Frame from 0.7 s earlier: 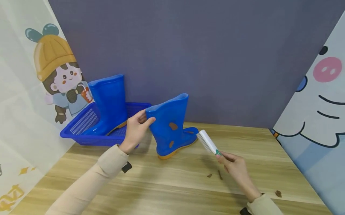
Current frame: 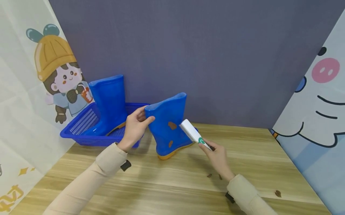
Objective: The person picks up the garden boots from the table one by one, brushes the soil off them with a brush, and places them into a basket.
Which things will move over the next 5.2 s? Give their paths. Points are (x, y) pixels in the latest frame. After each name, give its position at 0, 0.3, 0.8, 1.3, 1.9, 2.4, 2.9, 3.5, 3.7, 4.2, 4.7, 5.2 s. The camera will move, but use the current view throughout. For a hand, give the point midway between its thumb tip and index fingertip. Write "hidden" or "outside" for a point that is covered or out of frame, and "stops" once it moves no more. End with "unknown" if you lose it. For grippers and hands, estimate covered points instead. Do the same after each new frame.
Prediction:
white scrubbing brush: (194, 134) (184, 129) (179, 127) (181, 128) (184, 131) (185, 128) (185, 131) (186, 132) (183, 129) (183, 126) (183, 129) (187, 132)
right hand: (202, 143) (192, 137) (187, 135) (188, 136) (191, 138) (193, 137) (192, 139) (195, 140) (192, 137) (191, 134) (192, 136) (195, 139)

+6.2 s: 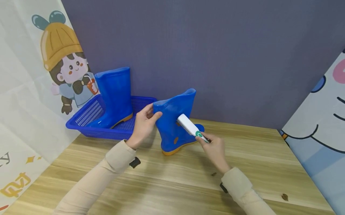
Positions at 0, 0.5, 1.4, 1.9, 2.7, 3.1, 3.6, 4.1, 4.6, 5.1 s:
white scrubbing brush: (191, 127) (194, 131) (192, 128) (195, 132) (199, 135) (195, 131) (191, 123) (191, 128) (196, 131) (194, 127)
right hand: (200, 136) (203, 139) (201, 137) (204, 140) (208, 144) (204, 139) (200, 132) (200, 136) (205, 140) (203, 137)

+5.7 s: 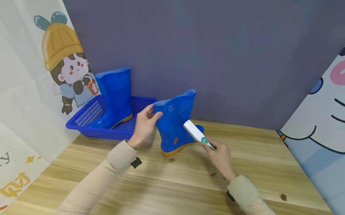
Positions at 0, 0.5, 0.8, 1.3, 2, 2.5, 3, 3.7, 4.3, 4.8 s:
white scrubbing brush: (197, 133) (190, 141) (187, 143) (190, 145) (190, 141) (189, 144) (193, 146) (192, 141) (194, 145) (189, 141)
right hand: (205, 142) (200, 150) (197, 152) (200, 154) (199, 151) (199, 153) (202, 155) (201, 150) (203, 154) (198, 149)

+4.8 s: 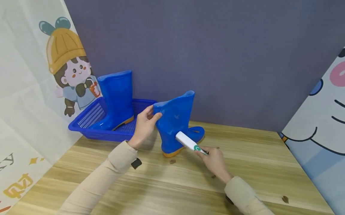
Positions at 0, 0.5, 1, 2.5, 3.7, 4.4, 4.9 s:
white scrubbing brush: (189, 143) (188, 131) (191, 137) (195, 145) (194, 131) (207, 134) (209, 140)
left hand: (161, 108) (162, 108) (162, 108) (161, 109) (162, 109) (165, 96) (159, 97)
right hand: (198, 150) (197, 140) (199, 146) (205, 153) (203, 140) (215, 144) (219, 151)

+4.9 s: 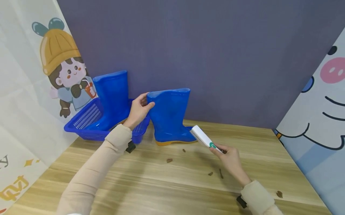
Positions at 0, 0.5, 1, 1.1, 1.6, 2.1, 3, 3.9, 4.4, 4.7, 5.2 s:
blue rubber boot: (170, 119) (172, 120) (175, 117) (175, 116) (183, 120) (185, 122) stops
white scrubbing brush: (204, 138) (209, 140) (214, 141) (215, 141) (218, 142) (218, 142) (214, 141) (206, 140) (203, 142) (204, 143) (208, 147)
left hand: (154, 96) (177, 94) (182, 88) (182, 86) (187, 89) (187, 92) (197, 97) stops
right hand: (214, 148) (218, 150) (224, 151) (224, 151) (227, 153) (227, 153) (224, 152) (215, 149) (212, 150) (213, 152) (218, 156)

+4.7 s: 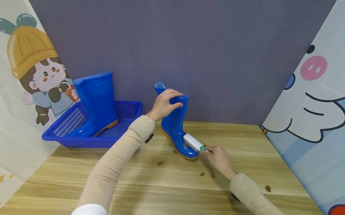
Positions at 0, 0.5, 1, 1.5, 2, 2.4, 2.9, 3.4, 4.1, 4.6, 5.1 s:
white scrubbing brush: (195, 143) (198, 147) (199, 145) (198, 146) (198, 146) (196, 144) (194, 136) (196, 145) (196, 141) (198, 149) (199, 142)
right hand: (204, 152) (208, 155) (209, 153) (208, 154) (208, 154) (206, 151) (204, 146) (206, 152) (206, 150) (208, 158) (209, 152)

